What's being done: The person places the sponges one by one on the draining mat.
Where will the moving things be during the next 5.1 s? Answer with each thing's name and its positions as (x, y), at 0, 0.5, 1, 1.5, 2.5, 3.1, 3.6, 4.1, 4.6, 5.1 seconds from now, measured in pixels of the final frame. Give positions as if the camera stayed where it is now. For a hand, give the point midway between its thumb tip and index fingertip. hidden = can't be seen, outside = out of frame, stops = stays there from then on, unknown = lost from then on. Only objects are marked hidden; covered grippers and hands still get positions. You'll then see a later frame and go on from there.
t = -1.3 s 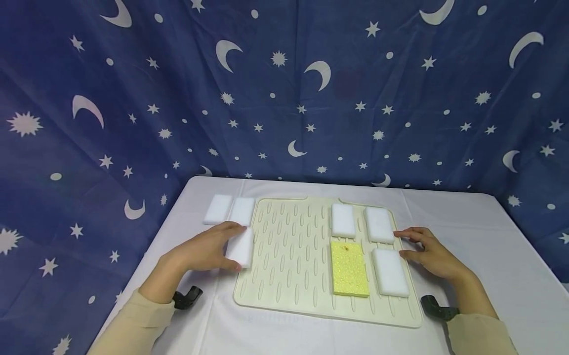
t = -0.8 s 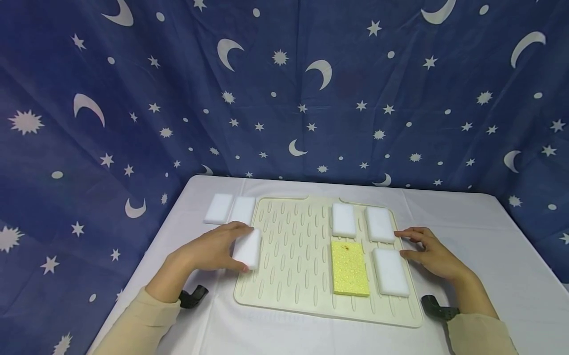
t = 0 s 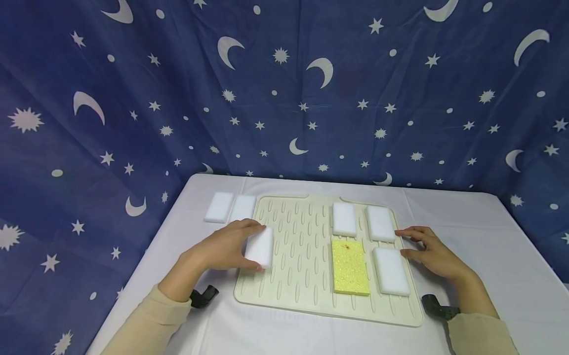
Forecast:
white sponge: (259, 247) (266, 249) (272, 251) (280, 253) (293, 257) (301, 258) (306, 259) (310, 259) stops

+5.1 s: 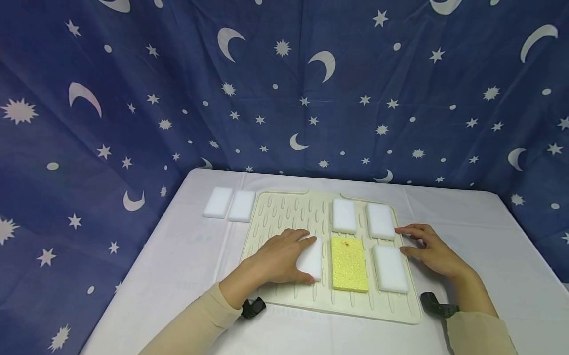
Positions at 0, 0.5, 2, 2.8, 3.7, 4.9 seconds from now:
left hand: (314, 259) (314, 258) (296, 247) (276, 226) (263, 213) (253, 207)

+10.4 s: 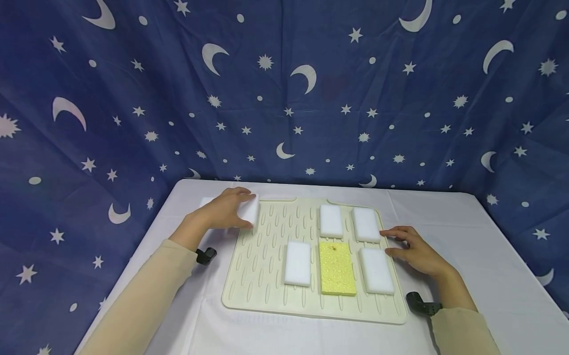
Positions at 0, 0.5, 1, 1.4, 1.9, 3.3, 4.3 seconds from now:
white sponge: (248, 211) (255, 211) (262, 211) (268, 212) (275, 213) (293, 214) (301, 216)

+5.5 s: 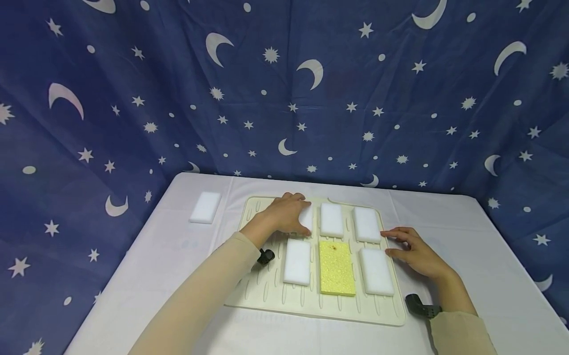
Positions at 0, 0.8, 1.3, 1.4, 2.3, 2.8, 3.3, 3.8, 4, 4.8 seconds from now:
left hand: (310, 218) (308, 217) (300, 215) (298, 215) (283, 212) (273, 211) (264, 209) (255, 207) (252, 206) (234, 204)

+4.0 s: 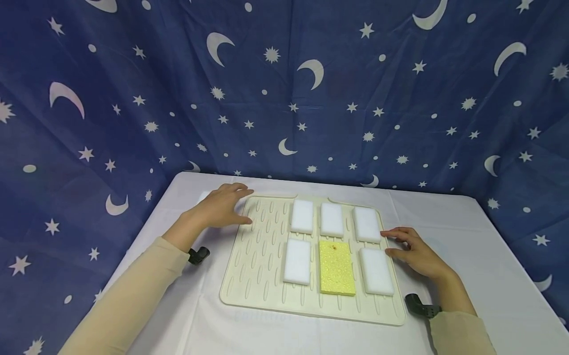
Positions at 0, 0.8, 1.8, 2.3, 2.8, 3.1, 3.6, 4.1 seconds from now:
left hand: (252, 206) (234, 204) (220, 205) stops

